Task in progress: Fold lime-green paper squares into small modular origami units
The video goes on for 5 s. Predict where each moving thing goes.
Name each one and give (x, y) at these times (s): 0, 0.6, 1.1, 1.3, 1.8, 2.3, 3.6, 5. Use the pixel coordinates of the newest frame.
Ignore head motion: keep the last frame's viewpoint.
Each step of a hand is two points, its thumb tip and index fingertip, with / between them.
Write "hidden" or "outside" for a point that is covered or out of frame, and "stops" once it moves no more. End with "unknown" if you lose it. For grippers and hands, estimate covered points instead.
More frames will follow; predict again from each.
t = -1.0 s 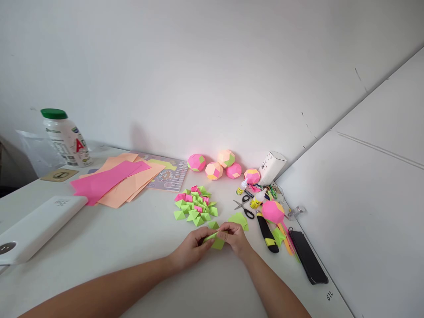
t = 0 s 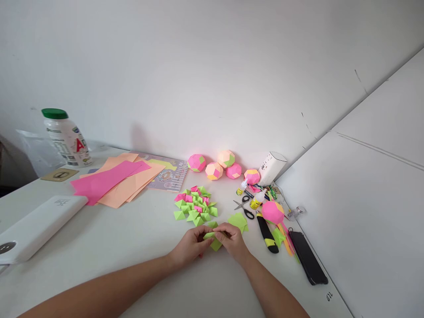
left hand: (216, 237)/(216, 235) (215, 232)/(214, 230) (215, 232)/(212, 236) (214, 231)/(209, 236) (214, 230)/(207, 237) (208, 224)/(202, 233) (210, 225)/(205, 233) (207, 226)/(199, 231)

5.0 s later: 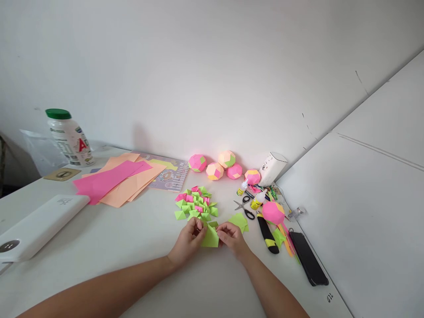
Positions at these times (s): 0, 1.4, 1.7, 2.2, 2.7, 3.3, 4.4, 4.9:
left hand: (208, 226)/(199, 231) (210, 232)/(214, 224) (211, 236)/(215, 225) (214, 234)/(218, 228) (214, 233)/(219, 233) (214, 235)/(218, 239) stops
right hand: (217, 232)/(217, 233) (215, 235)/(221, 237) (215, 236)/(220, 239) (217, 233)/(221, 237) (217, 233)/(216, 228) (217, 233)/(217, 232) (225, 224)/(220, 227) (216, 234)/(214, 233)

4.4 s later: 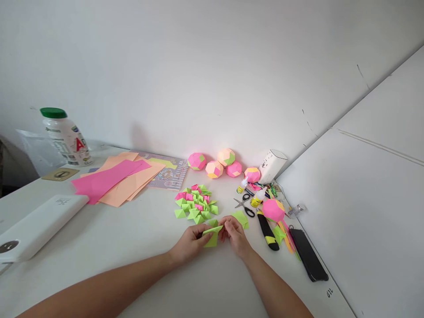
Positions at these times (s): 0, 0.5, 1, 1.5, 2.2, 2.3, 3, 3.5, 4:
lime-green paper square: (213, 234) (212, 238) (211, 239) (211, 241) (211, 242) (211, 242) (212, 242) (210, 244) (211, 237)
left hand: (215, 232)/(218, 237) (215, 232)/(217, 237) (215, 231)/(215, 235) (214, 231)/(213, 235) (213, 230)/(211, 239) (213, 231)/(211, 238) (210, 228)/(205, 234) (214, 233)/(207, 238) (210, 224)/(205, 233)
right hand: (225, 222)/(220, 225) (216, 232)/(215, 230) (216, 230)/(214, 230) (216, 231)/(213, 233) (216, 231)/(213, 234) (215, 232)/(213, 234) (217, 232)/(217, 236) (219, 233)/(219, 236) (222, 223)/(221, 227)

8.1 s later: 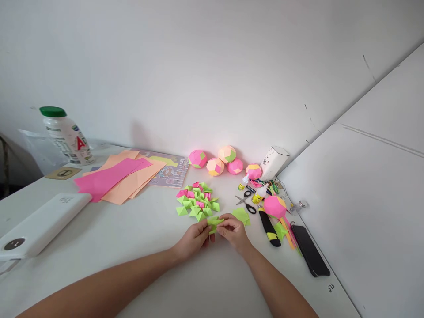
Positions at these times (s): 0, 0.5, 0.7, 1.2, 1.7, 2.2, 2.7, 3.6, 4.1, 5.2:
left hand: (215, 225)/(213, 236) (216, 229)/(214, 236) (217, 231)/(215, 236) (217, 232)/(215, 237) (217, 227)/(215, 232) (217, 227)/(216, 232) (218, 229)/(215, 234) (215, 233)/(212, 237) (216, 234)/(213, 239) (212, 228)/(207, 230)
right hand: (217, 229)/(217, 228) (217, 230)/(219, 231) (217, 228)/(219, 231) (218, 228)/(220, 231) (219, 225)/(220, 220) (218, 226)/(217, 232) (218, 226)/(219, 233) (216, 232)/(216, 233) (220, 232)/(221, 233) (222, 223)/(224, 227)

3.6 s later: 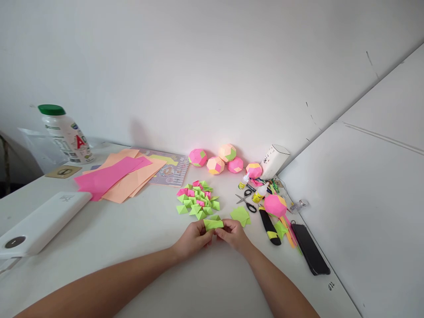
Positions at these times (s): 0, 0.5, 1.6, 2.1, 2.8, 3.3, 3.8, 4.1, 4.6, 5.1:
lime-green paper square: (213, 224) (214, 225) (221, 218) (214, 218) (216, 220) (219, 221) (219, 224) (217, 230) stops
left hand: (216, 232)/(213, 236) (217, 233)/(213, 237) (213, 226)/(208, 229) (213, 223)/(203, 224) (215, 223)/(216, 219) (216, 226)/(218, 226) (216, 230)/(210, 233) (216, 231)/(207, 233) (216, 231)/(212, 229) (216, 233)/(221, 222)
right hand: (216, 231)/(216, 232) (220, 230)/(221, 232) (222, 222)/(224, 226) (225, 219)/(226, 225) (224, 228)/(219, 214) (221, 224)/(220, 222) (218, 226)/(223, 229) (217, 228)/(225, 233) (216, 230)/(221, 235) (217, 230)/(219, 234)

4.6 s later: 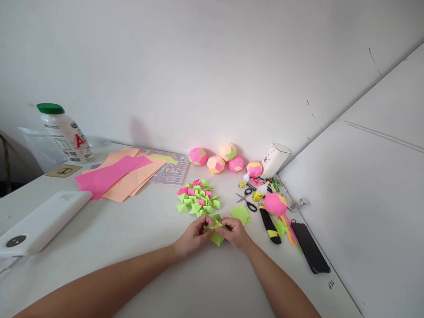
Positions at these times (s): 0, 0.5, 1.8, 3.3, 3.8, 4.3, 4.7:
left hand: (216, 230)/(212, 228) (216, 232)/(221, 221) (217, 228)/(221, 225) (218, 225)/(216, 221) (218, 224)/(215, 225) (217, 224)/(213, 226) (217, 224)/(213, 228)
right hand: (217, 228)/(221, 234) (217, 229)/(219, 233) (219, 226)/(220, 226) (219, 225)/(217, 223) (219, 226)/(217, 225) stops

